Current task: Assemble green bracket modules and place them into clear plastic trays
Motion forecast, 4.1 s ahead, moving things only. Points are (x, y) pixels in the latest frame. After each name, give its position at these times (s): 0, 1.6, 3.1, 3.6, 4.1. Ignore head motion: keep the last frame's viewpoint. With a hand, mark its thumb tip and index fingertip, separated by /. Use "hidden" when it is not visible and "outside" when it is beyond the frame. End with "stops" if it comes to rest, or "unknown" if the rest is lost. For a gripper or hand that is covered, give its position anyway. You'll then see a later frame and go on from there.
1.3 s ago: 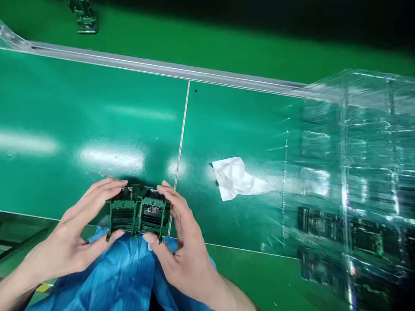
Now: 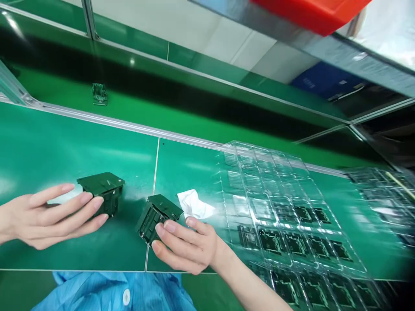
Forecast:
green bracket module: (159, 219) hidden (322, 207) (321, 194) hidden

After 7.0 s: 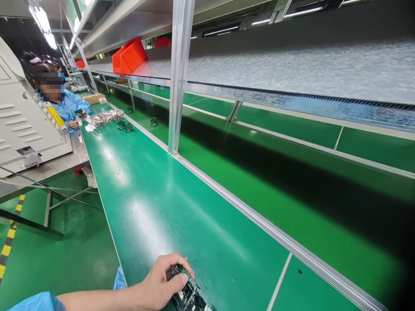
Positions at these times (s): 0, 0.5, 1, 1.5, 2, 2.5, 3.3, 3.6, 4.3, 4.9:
green bracket module: (183, 287) (180, 291) (177, 302) (155, 284) (144, 297) (143, 307) (148, 308) (143, 296) (146, 303) (143, 305)
left hand: (185, 272)/(190, 275) (182, 283)/(191, 283) (181, 287)/(186, 290) (165, 308)/(178, 267) outside/(179, 280) outside/(180, 288) outside/(196, 295) outside/(188, 287) outside/(198, 299) outside/(190, 292)

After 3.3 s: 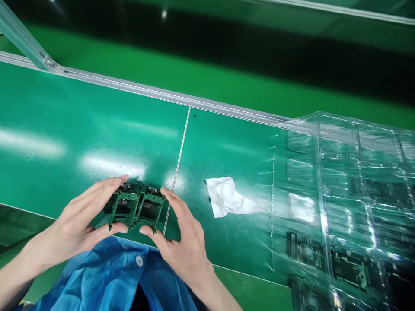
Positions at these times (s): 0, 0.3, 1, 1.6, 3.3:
green bracket module: (125, 206) (123, 203) (125, 204) (122, 205) (112, 187)
green bracket module: (150, 209) (144, 212) (149, 205) (146, 206) (181, 201)
left hand: (121, 223)/(121, 181) (122, 216)/(127, 178) (125, 221)/(124, 182) (121, 222)/(119, 183) (87, 201)/(83, 221)
right hand: (145, 224)/(162, 193) (141, 222)/(152, 194) (145, 218)/(158, 186) (146, 218)/(156, 186) (184, 221)/(179, 230)

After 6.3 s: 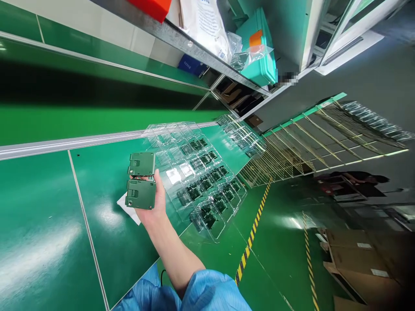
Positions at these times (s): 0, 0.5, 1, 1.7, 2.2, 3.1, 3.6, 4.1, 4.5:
white wiping cloth: (128, 209) (143, 191) (137, 204) (98, 209) (39, 215) (133, 211) stops
green bracket module: (141, 194) (169, 197) (107, 216) (114, 234) (119, 236) (199, 148) (207, 158) (197, 165) (197, 165)
green bracket module: (142, 164) (173, 171) (107, 191) (102, 194) (108, 205) (190, 140) (186, 147) stops
right hand: (157, 164)/(141, 171) (185, 174)/(173, 176) (128, 186)/(116, 199) (115, 193)/(106, 205) (120, 195)/(107, 205) (187, 138)/(194, 132) (198, 146)/(202, 147) (189, 146)/(191, 140) (183, 141)/(186, 138)

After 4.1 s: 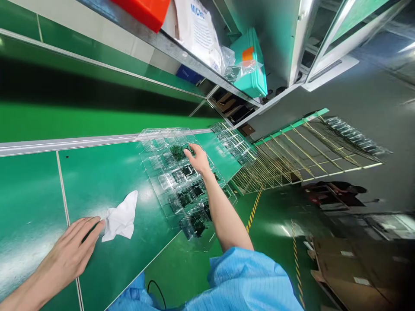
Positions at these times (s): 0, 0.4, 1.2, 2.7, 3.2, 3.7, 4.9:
green bracket module: hidden hidden hidden hidden hidden outside (24, 281)
left hand: (91, 235)/(105, 223) (89, 238)/(105, 224) outside unknown
right hand: (181, 151)/(184, 146) (175, 146)/(179, 144) outside unknown

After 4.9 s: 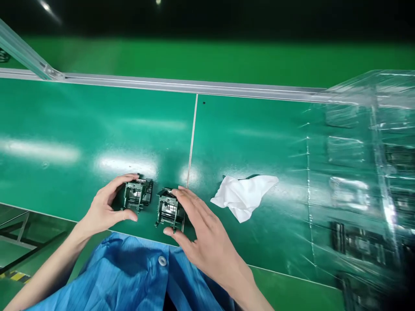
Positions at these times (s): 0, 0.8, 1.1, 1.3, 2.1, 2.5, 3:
white wiping cloth: (243, 194) (243, 194) (243, 194) (243, 194) (243, 194) (227, 192) (210, 200)
green bracket module: (137, 194) (128, 209) (131, 205) (135, 202) (148, 199) stops
green bracket module: (171, 210) (141, 219) (151, 210) (160, 209) (324, 228) (354, 260) (370, 273)
left hand: (136, 214)/(133, 179) (135, 223)/(131, 184) (135, 218)/(127, 179) (136, 214)/(130, 177) (217, 231)/(251, 220) (215, 205)/(223, 207) (203, 215)/(206, 212)
right hand: (170, 222)/(173, 188) (150, 225)/(141, 194) (160, 223)/(153, 187) (166, 222)/(166, 187) (285, 225)/(335, 203) (328, 260)/(326, 244) (284, 232)/(314, 220)

